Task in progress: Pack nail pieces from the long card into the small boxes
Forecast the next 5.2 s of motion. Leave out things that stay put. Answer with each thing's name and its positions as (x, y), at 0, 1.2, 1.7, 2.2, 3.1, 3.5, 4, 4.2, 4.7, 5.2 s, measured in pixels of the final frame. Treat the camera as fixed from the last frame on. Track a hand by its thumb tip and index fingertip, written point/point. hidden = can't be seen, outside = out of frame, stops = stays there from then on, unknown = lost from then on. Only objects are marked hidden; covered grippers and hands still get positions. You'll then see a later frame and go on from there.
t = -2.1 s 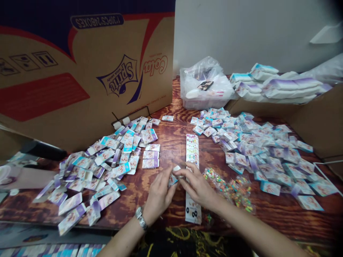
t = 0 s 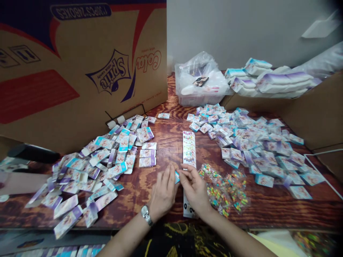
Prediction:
small blue and white box: (177, 177) (176, 177) (190, 166) hidden hidden hidden hidden hidden hidden hidden
small purple and white box: (147, 162) (147, 162) (147, 162) (147, 162) (147, 162) (147, 162) (147, 162) (147, 162) (147, 162) (157, 172)
long nail piece card: (190, 163) (190, 163) (190, 163) (191, 175) (179, 179) (181, 181) (187, 184) (209, 165) (212, 163) (201, 163)
left hand: (176, 183)/(175, 167) (175, 183)/(175, 168) (182, 181)/(181, 164) (192, 199)/(193, 183) (174, 168)/(181, 173) (184, 186)/(187, 176) (184, 184)/(184, 176) (188, 183)/(188, 177) (177, 177)/(179, 173) (156, 178)/(157, 168)
right hand: (181, 174)/(180, 167) (180, 179)/(179, 169) (201, 163)/(200, 157) (187, 169)/(184, 154) (184, 191)/(180, 192) (182, 177)/(179, 171) (190, 188)/(185, 186) (207, 170)/(204, 168) (213, 167)/(211, 165) (203, 167)/(199, 165)

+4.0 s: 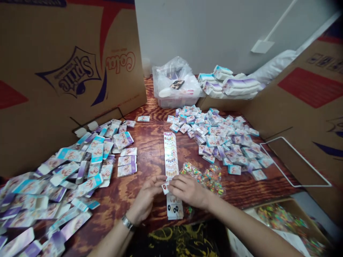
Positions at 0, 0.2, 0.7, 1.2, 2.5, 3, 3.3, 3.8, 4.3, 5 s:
small purple and white box: (127, 170) (127, 170) (127, 170) (139, 179) (148, 190) (154, 186) (154, 186) (155, 183) stops
long nail piece card: (166, 188) (187, 165) (191, 162) (179, 164) (155, 182) (156, 179) (153, 182) (155, 178) hidden hidden
small clear bag of colorful candy: (186, 170) (186, 170) (187, 170) (179, 170) (156, 183) (155, 182) (152, 184) (154, 181) hidden hidden
left hand: (166, 187)/(166, 179) (170, 185)/(170, 179) (160, 180)/(161, 176) (138, 185)/(139, 174) (147, 177)/(152, 182) (155, 194)/(153, 176) (152, 192)/(156, 179) (152, 189)/(156, 175) (154, 188)/(155, 173) (154, 189)/(158, 176)
right hand: (173, 190)/(168, 189) (188, 168)/(185, 167) (193, 165)/(191, 164) (183, 167)/(180, 165) (160, 184)/(159, 175) (159, 182)/(159, 174) (156, 184)/(157, 180) (158, 180)/(161, 175) (160, 187)/(152, 181) (157, 181)/(156, 173)

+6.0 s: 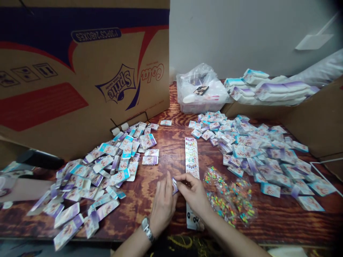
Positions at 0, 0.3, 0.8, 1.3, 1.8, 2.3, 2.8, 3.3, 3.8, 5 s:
small purple and white box: (175, 186) (174, 187) (174, 187) (173, 187) (215, 162) hidden hidden hidden hidden hidden
long nail piece card: (192, 172) (192, 172) (192, 172) (192, 172) (192, 172) (195, 183) (194, 180) (179, 187) (177, 187) (190, 190)
left hand: (174, 191)/(169, 173) (174, 193)/(168, 175) (171, 192)/(168, 175) (171, 193)/(167, 174) (184, 195)/(183, 174) (192, 214)/(196, 196) (188, 193)/(182, 170) (178, 179)/(180, 177) (181, 182)/(182, 181) (184, 188)/(184, 184)
right hand: (177, 182)/(174, 180) (179, 183)/(175, 182) (180, 189)/(177, 180) (177, 195)/(174, 178) (224, 167)/(220, 159) (192, 179)/(188, 162) (198, 176)/(191, 174) (187, 196)/(179, 197) (182, 191)/(179, 193) (195, 189)/(190, 187)

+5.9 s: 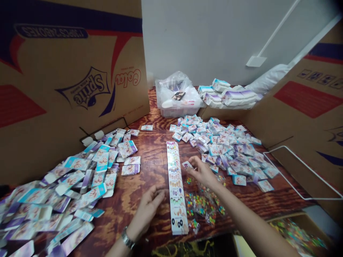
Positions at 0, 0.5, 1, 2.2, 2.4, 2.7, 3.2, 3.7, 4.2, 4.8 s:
small purple and white box: (131, 170) (131, 170) (137, 178) (149, 186) (149, 185) (153, 195) (153, 199) (153, 201) (156, 199) (160, 192)
long nail piece card: (187, 166) (164, 186) (165, 182) (153, 208) (158, 204) (169, 181) (164, 186) (162, 187) (164, 184) (161, 187)
small clear bag of colorful candy: (189, 171) (166, 189) (168, 184) (154, 202) (158, 199) (170, 176) (163, 190) (163, 190) (165, 187) (162, 191)
left hand: (167, 191)/(167, 187) (165, 185)/(164, 187) (138, 182)/(138, 174) (149, 178)/(153, 183) (151, 183)/(152, 181) (149, 184)/(160, 185) (150, 186)/(164, 195) (151, 187)/(163, 194) (155, 186)/(159, 186) (157, 199)/(162, 184)
right hand: (187, 169)/(188, 165) (167, 186)/(165, 183) (168, 181)/(168, 183) (161, 207)/(154, 206) (167, 201)/(162, 200) (177, 182)/(171, 181) (174, 194)/(167, 197) (172, 197)/(163, 194) (166, 184)/(166, 177) (163, 188)/(162, 186)

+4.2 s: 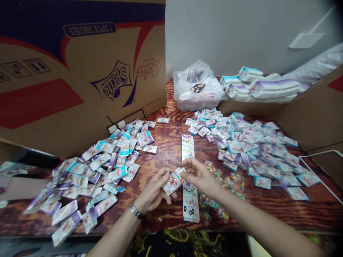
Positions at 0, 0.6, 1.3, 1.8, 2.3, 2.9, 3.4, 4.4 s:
small purple and white box: (172, 184) (175, 180) (177, 180) (178, 178) (174, 177) (173, 177) hidden hidden
long nail piece card: (189, 183) (189, 183) (189, 183) (189, 183) (189, 183) (189, 183) (189, 183) (188, 177)
left hand: (171, 173)/(175, 174) (172, 186)/(177, 173) (172, 187)/(179, 172) (175, 185)/(179, 176) (170, 183)/(175, 171) (170, 182)/(167, 164) (184, 192)/(185, 175) (183, 183)/(183, 180)
right hand: (182, 173)/(181, 167) (178, 177)/(177, 175) (180, 177)/(176, 170) (181, 178)/(177, 170) (178, 175)/(175, 172) (177, 182)/(171, 172) (214, 154)/(211, 150) (193, 169)/(186, 167)

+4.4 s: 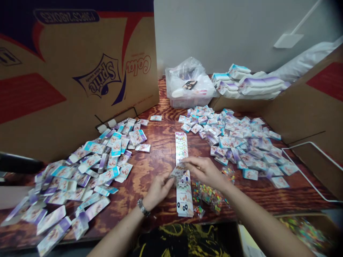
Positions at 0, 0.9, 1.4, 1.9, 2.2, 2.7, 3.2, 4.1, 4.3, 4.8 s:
small purple and white box: (143, 148) (143, 148) (143, 148) (143, 148) (143, 148) (143, 148) (143, 147) (160, 175) (159, 177) (160, 178)
long nail piece card: (181, 173) (169, 181) (169, 178) (204, 159) (202, 158) (196, 156) (194, 157) (165, 174) stops
small clear bag of colorful candy: (197, 170) (197, 170) (197, 170) (197, 170) (197, 170) (195, 164) (194, 162) (167, 175) stops
left hand: (177, 180)/(176, 177) (170, 179)/(171, 171) (170, 180)/(167, 173) (171, 179)/(171, 175) (172, 180)/(172, 177) (172, 182)/(172, 179) (145, 153)/(151, 145) (157, 162)/(157, 173) (159, 165)/(157, 175) (161, 167)/(159, 175)
right hand: (186, 165)/(179, 164) (172, 178)/(169, 172) (174, 187)/(168, 184) (203, 160)/(201, 156) (201, 160)/(202, 161) (198, 158)/(193, 157) (196, 159)/(194, 157) (170, 174)/(169, 176) (170, 179)/(171, 182) (169, 179)/(168, 181)

